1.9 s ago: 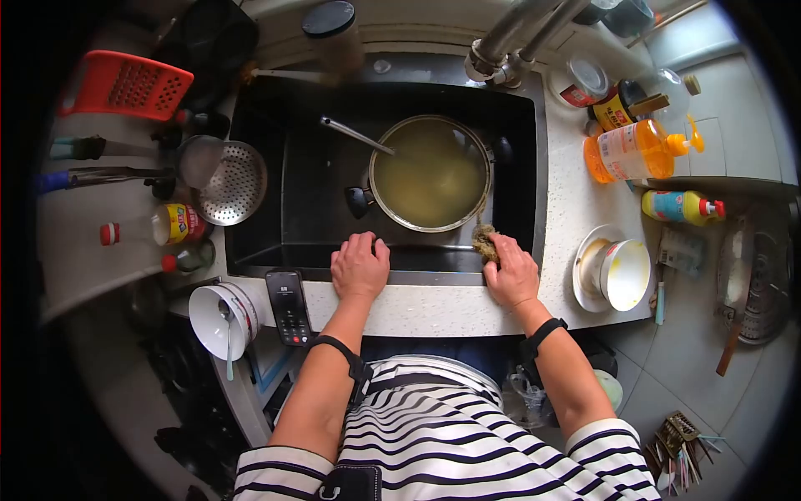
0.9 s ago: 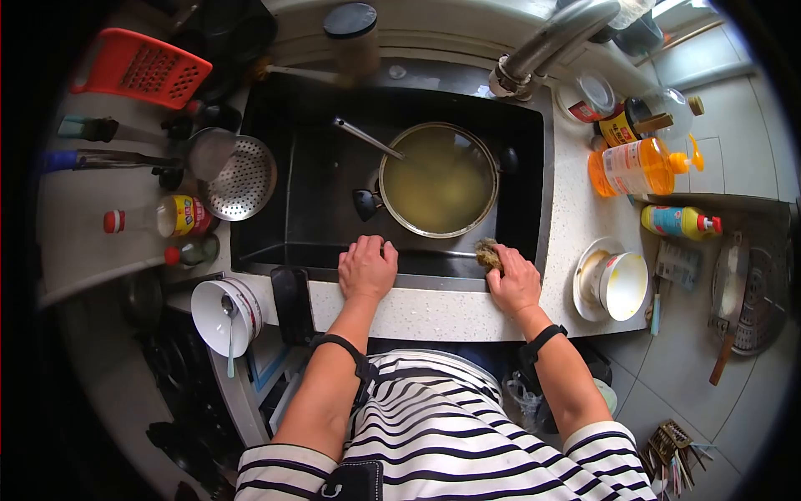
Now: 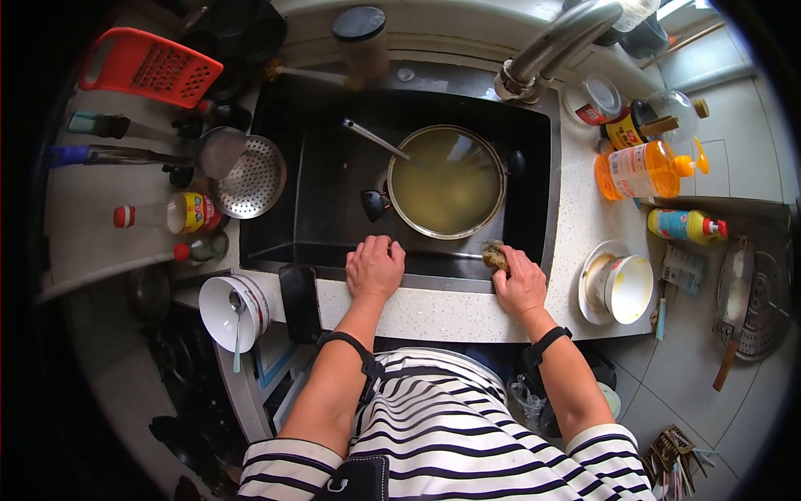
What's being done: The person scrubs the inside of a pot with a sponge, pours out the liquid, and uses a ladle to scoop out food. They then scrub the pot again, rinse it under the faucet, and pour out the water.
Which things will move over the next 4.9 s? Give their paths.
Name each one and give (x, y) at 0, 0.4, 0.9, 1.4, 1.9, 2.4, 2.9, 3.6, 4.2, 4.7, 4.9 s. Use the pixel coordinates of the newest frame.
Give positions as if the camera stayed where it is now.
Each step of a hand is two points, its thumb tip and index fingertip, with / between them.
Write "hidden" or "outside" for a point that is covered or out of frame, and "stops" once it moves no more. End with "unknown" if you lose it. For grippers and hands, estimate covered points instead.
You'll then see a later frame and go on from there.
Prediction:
yellow-brown scrubbing sponge: (494, 257) (494, 257) (495, 257) (497, 256) (495, 255) (502, 172) (510, 163) (523, 212) (363, 185) (369, 216) (356, 188)
right hand: (504, 271)/(505, 251) (504, 272)/(504, 251) (505, 271)/(506, 250) (504, 271)/(506, 250) (503, 271)/(505, 249) (510, 183)/(512, 160) (511, 177)/(515, 166) (514, 191)/(518, 191) (379, 194)/(374, 174) (385, 229)/(379, 224) (375, 198)/(366, 185)

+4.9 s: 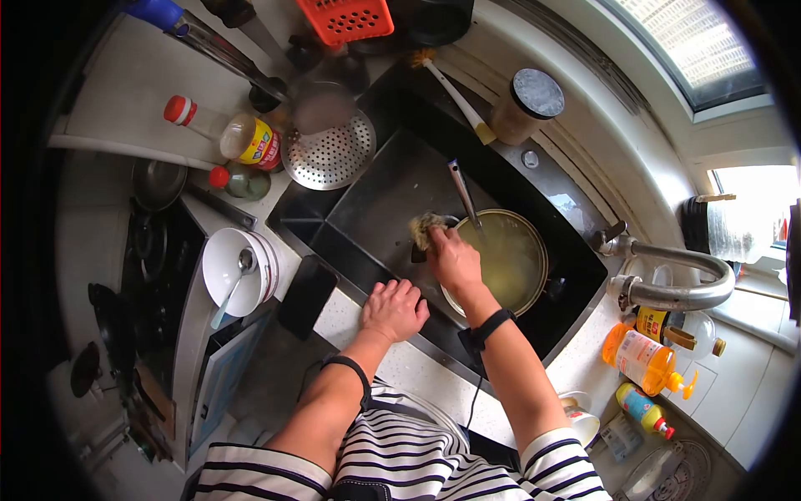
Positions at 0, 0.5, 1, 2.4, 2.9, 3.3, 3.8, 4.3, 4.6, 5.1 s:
yellow-brown scrubbing sponge: (423, 229) (423, 261) (426, 242) (451, 255) (446, 265) (472, 306) (450, 286) (539, 302) (469, 303) (510, 317)
right hand: (434, 251)/(433, 233) (427, 287)/(421, 269) (430, 263)/(437, 239) (455, 236)/(455, 237) (445, 269)/(451, 263) (474, 308)/(478, 307) (449, 285)/(451, 283) (505, 306)/(506, 308) (474, 306)/(474, 308) (483, 314)/(481, 310)

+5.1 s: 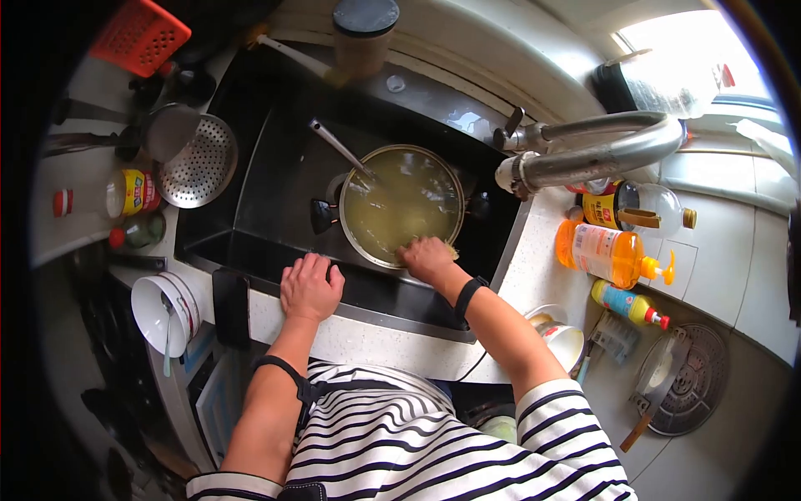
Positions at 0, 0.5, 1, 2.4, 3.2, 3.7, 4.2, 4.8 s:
yellow-brown scrubbing sponge: (441, 252) (429, 257) (347, 252) (339, 235) (354, 250) (410, 245) (410, 249) (432, 292)
steel pot with black handles: (402, 207) (397, 208) (382, 208) stops
right hand: (411, 259)/(408, 255) (394, 263)/(396, 265) (352, 269)/(353, 253) (344, 244)/(344, 241) (361, 258)/(358, 258) (413, 252)/(406, 247) (416, 261)/(411, 251) (419, 261)/(423, 260)

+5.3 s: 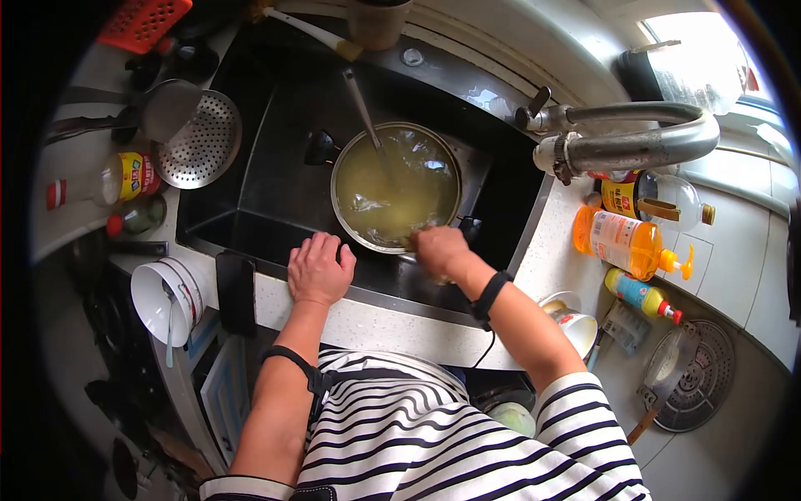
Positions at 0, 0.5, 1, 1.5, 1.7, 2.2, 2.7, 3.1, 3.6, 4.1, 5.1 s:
yellow-brown scrubbing sponge: (428, 257) (449, 210) (397, 249) (495, 215) (438, 270) (343, 207) (379, 179) (366, 180) (354, 163) (388, 152) (432, 149)
metal ladle: (364, 114) (364, 114) (364, 114) (364, 114) (364, 114) (364, 114) (360, 108) (311, 178) stops
right hand: (423, 249)/(420, 242) (456, 220)/(453, 215) (403, 252)/(406, 248) (448, 208)/(451, 204) (414, 247)/(417, 246) (340, 182)/(334, 175) (378, 147)/(380, 138) (367, 151)/(366, 145) (363, 146)/(358, 142) (393, 129)/(403, 117) (452, 156)/(459, 162)

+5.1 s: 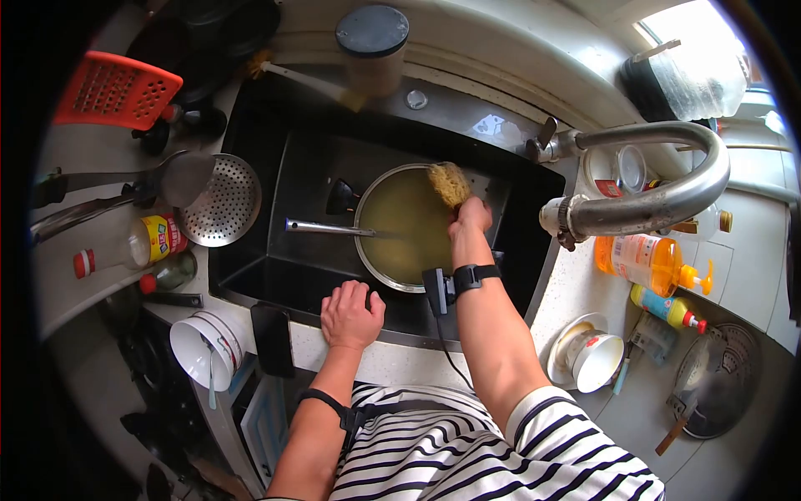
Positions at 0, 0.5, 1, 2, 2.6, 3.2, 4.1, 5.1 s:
yellow-brown scrubbing sponge: (449, 185) (372, 196) (449, 216) (469, 247) (394, 181) (474, 252) (477, 240) (477, 243)
right hand: (469, 191)/(477, 194) (400, 174)/(426, 156) (471, 218)/(486, 220) (478, 226)/(484, 215) (392, 173)/(391, 172) (481, 228)/(486, 222) (483, 222)/(492, 208) (484, 223)/(492, 210)

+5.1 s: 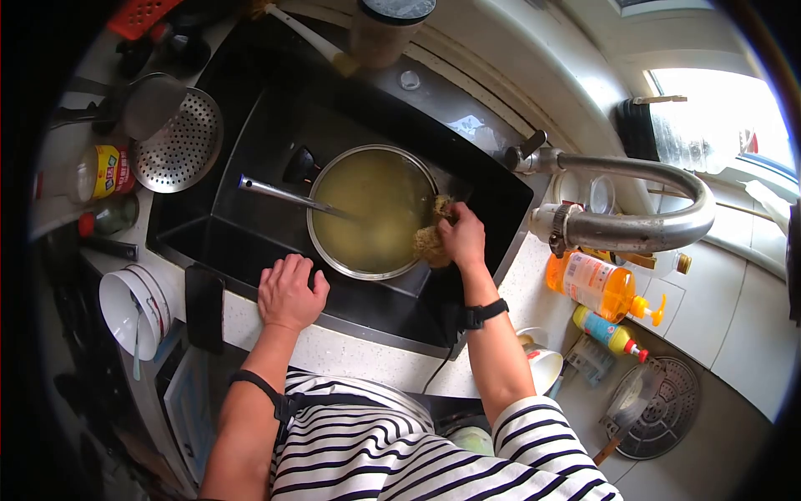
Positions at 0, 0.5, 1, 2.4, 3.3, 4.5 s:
yellow-brown scrubbing sponge: (433, 239) (426, 239) (425, 235) (398, 172) (399, 174) (357, 254)
right hand: (444, 220)/(454, 209) (439, 213)/(449, 204) (439, 215)/(450, 204) (404, 183)/(403, 169) (420, 167)/(426, 162) (364, 256)/(361, 249)

